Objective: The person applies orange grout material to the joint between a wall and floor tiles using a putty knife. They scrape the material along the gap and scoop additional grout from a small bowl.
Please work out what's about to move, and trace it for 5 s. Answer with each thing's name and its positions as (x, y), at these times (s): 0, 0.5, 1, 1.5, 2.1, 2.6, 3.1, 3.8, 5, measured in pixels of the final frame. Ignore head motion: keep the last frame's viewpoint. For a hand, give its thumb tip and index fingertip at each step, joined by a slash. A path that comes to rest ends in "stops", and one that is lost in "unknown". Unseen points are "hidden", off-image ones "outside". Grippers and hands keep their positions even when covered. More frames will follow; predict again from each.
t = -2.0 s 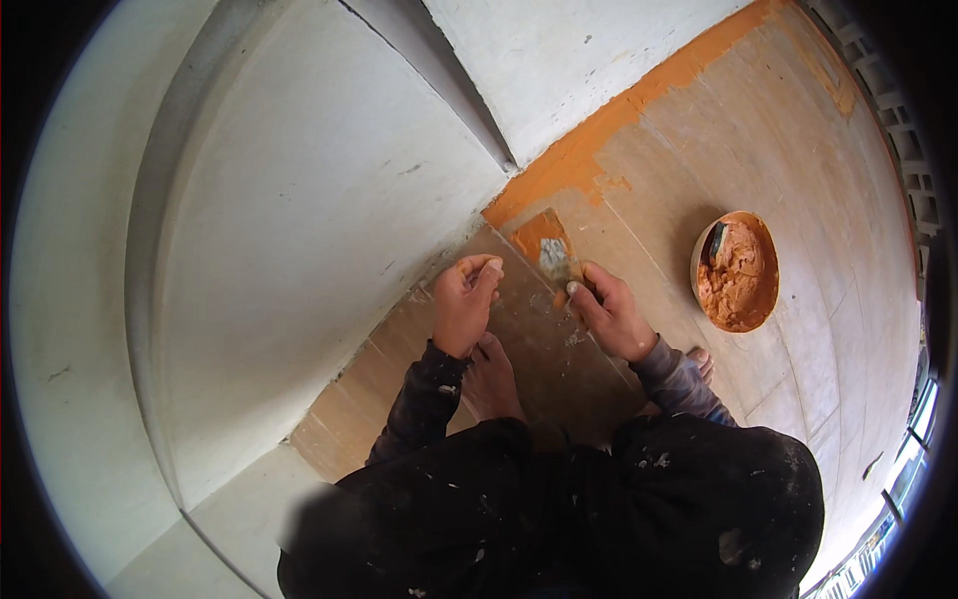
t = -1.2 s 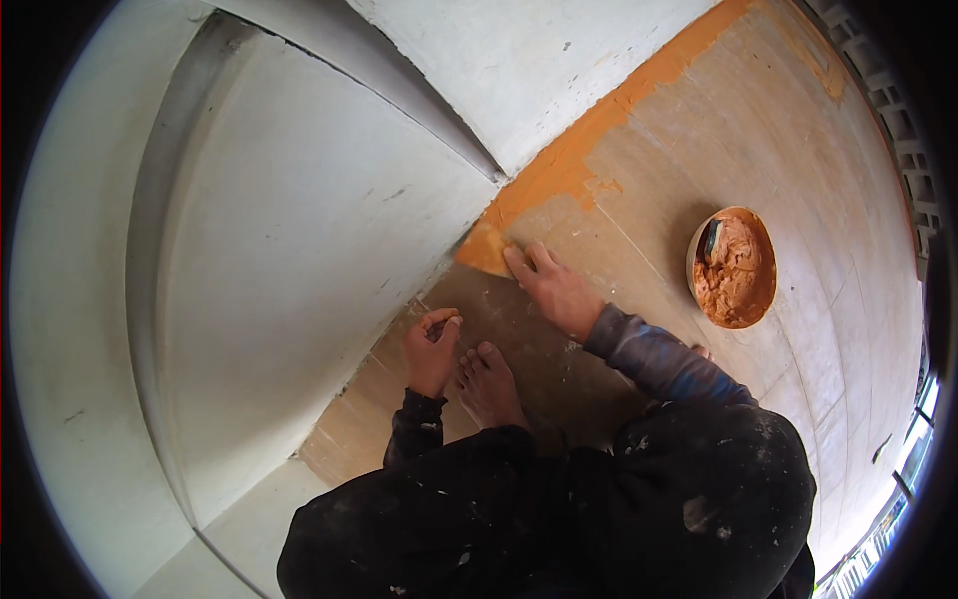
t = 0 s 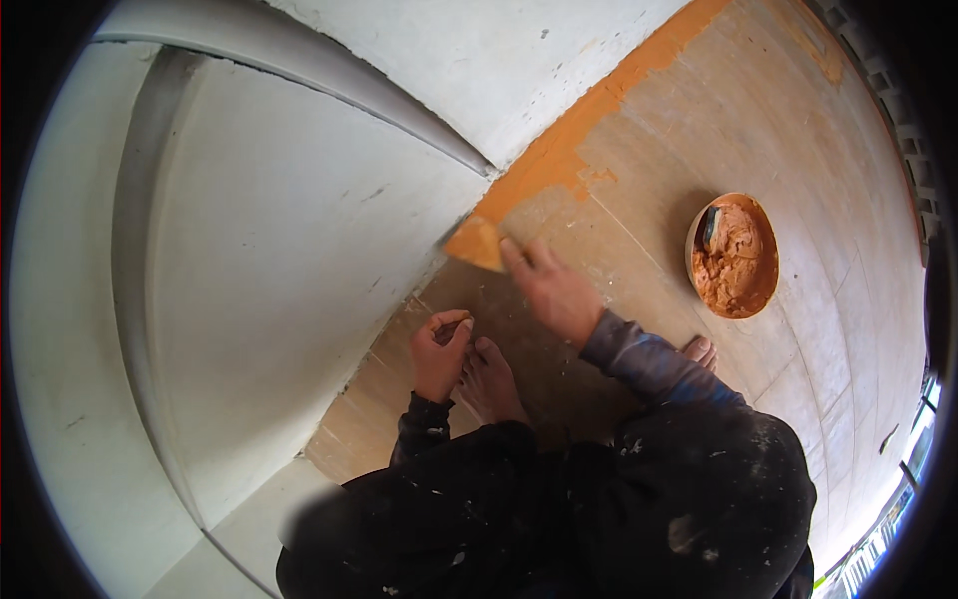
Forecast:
putty knife: (491, 250) (499, 239) (500, 233) (500, 236) (481, 264) (504, 230) (502, 228) (474, 259) (482, 270)
left hand: (465, 321)/(463, 313) (465, 319)/(465, 320) (464, 325)/(459, 310) (467, 326)/(460, 315) (472, 325)/(461, 314) (467, 323)/(459, 308) (459, 328)/(443, 314) (453, 330)/(440, 320) (464, 322)/(464, 314)
right hand: (530, 285)/(516, 244) (538, 274)/(523, 232) (535, 271)/(525, 228) (536, 268)/(520, 230) (515, 290)/(497, 254) (528, 267)/(521, 226) (529, 258)/(518, 219) (503, 288)/(487, 251) (515, 296)/(492, 258)

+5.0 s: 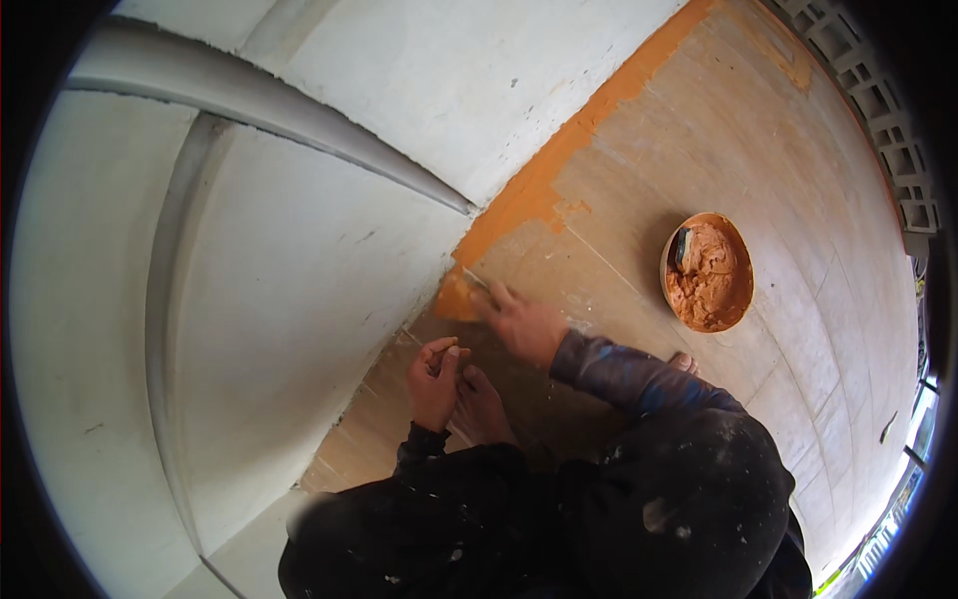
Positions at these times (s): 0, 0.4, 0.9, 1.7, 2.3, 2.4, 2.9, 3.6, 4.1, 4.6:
putty knife: (472, 299) (474, 293) (505, 258) (650, 107) (627, 131) (619, 139) (797, 139) (755, 314) (721, 331) (729, 361)
left hand: (455, 350)/(455, 342) (436, 348)/(443, 349) (458, 334)/(446, 321) (463, 329)/(462, 317) (469, 331)/(466, 320) (468, 333)/(464, 322) (488, 326)/(482, 307) (486, 326)/(493, 317) (600, 317)/(595, 292) (656, 278)/(650, 271)
right hand: (503, 323)/(481, 288) (509, 315)/(491, 281) (539, 301)/(531, 266) (657, 130)/(657, 128) (642, 150)/(640, 153) (637, 158)/(637, 163) (806, 172)/(791, 168) (755, 338)/(746, 332) (718, 382)/(733, 337) (739, 404)/(739, 375)

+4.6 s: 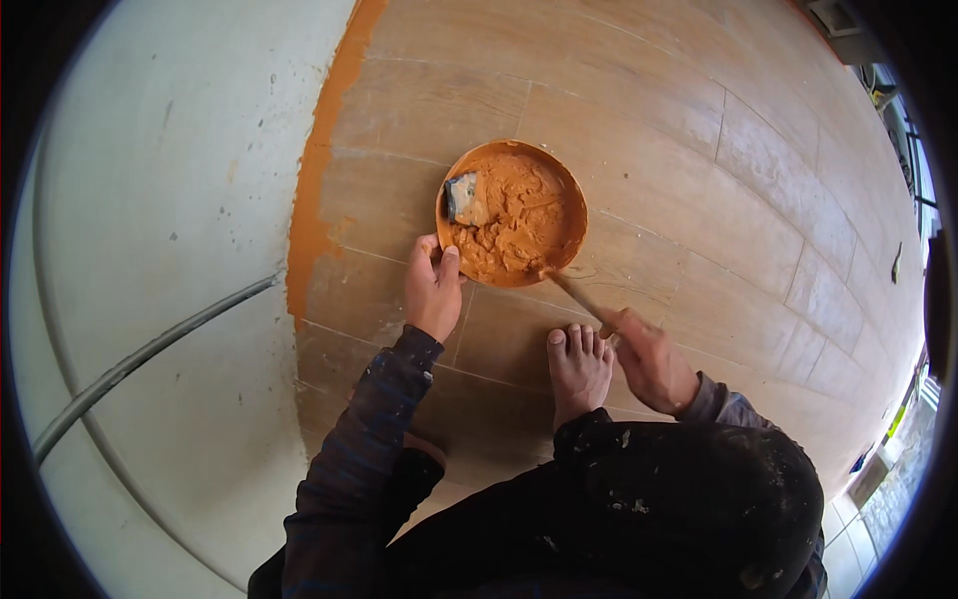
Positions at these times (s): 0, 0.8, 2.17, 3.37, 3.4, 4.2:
putty knife: (581, 298) (616, 249) (559, 231) (361, 308) (345, 322) (323, 324)
left hand: (453, 246)/(451, 239) (521, 257)/(519, 253) (498, 297)/(500, 301) (373, 453)/(377, 446) (369, 464)/(373, 456) (446, 446)/(447, 440)
right hand: (619, 343)/(601, 311) (639, 285)/(620, 273) (602, 243)/(584, 225) (399, 297)/(371, 298) (376, 311)/(353, 312) (358, 338)/(328, 318)

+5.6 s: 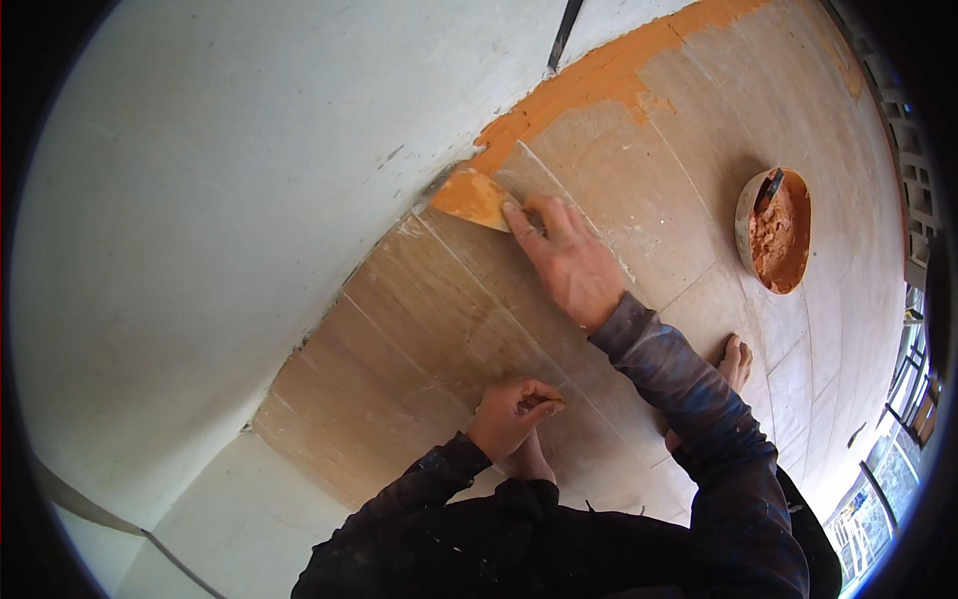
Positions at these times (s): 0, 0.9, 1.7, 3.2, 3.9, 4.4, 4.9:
putty knife: (488, 205) (510, 176) (503, 191) (494, 195) (494, 197) (479, 229) (465, 230)
right hand: (542, 249)/(517, 203) (564, 222)/(540, 178) (556, 237)/(528, 193) (559, 239)/(521, 193) (535, 245)/(520, 202) (516, 282)/(503, 236) (515, 277)/(495, 232)

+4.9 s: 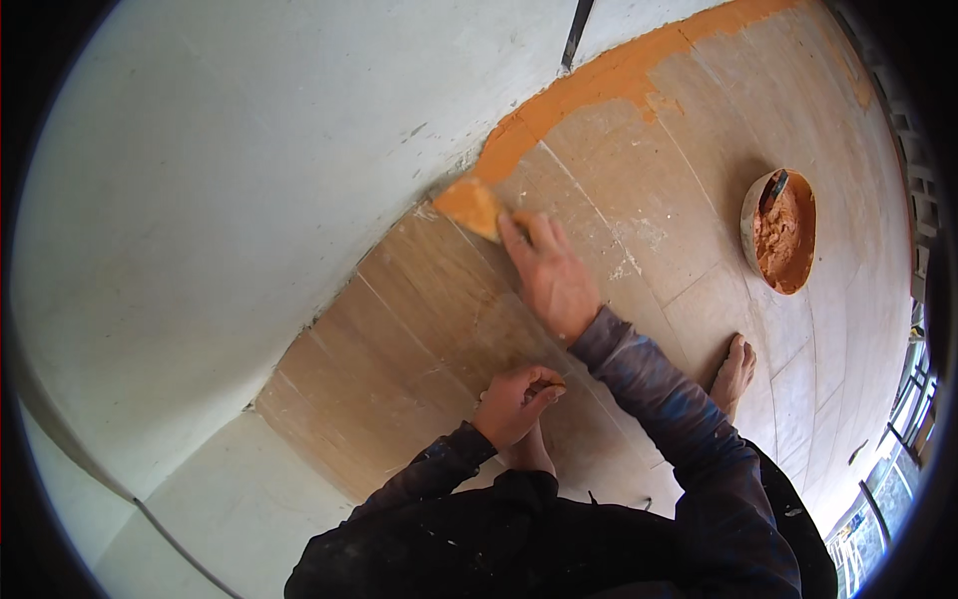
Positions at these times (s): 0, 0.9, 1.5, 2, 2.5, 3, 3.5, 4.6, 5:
putty knife: (484, 214) (528, 190) (478, 210) (496, 191) (534, 162) (498, 195) (490, 189) (495, 202) (502, 178)
right hand: (530, 263)/(512, 218) (565, 251)/(552, 207) (523, 261)/(507, 218) (520, 244)/(514, 200) (566, 227)/(556, 176) (540, 250)/(528, 201) (510, 241)/(504, 200) (530, 262)/(518, 217) (527, 233)/(515, 192)

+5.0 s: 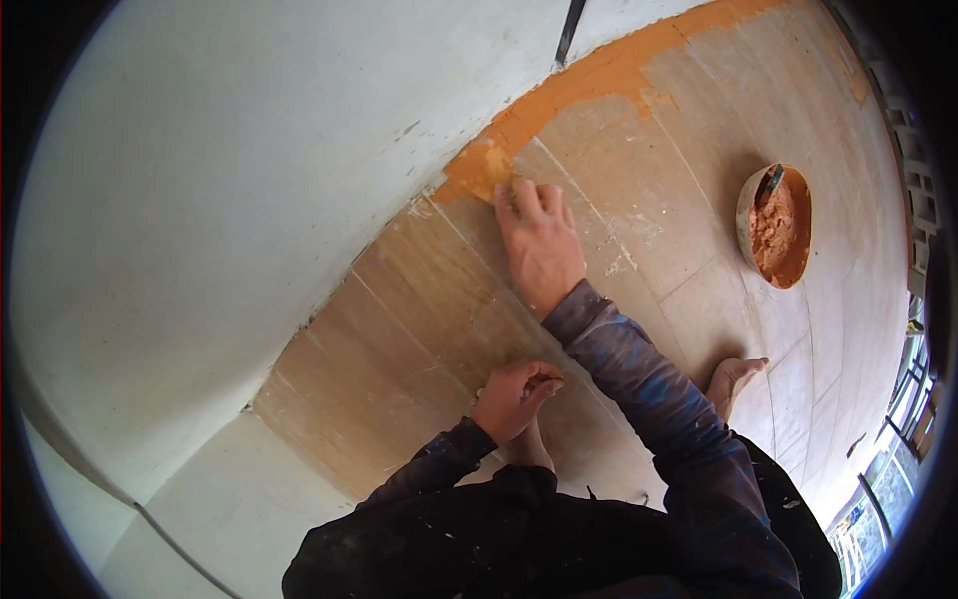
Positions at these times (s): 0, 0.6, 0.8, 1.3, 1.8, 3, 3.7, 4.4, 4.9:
putty knife: (493, 177) (507, 160) (481, 198) (484, 187) hidden (523, 151) (466, 235) (775, 276) (787, 267)
left hand: (553, 385)/(552, 378) (555, 384)/(555, 377) (551, 383)/(550, 377) (551, 384)/(551, 377) (552, 384)/(551, 378) (552, 383)/(551, 376) (550, 377)/(550, 369) (730, 251)/(723, 254) (680, 246)/(676, 247)
right hand: (518, 231)/(505, 190) (540, 218)/(522, 166) (526, 246)/(505, 201) (529, 233)/(510, 188) unknown

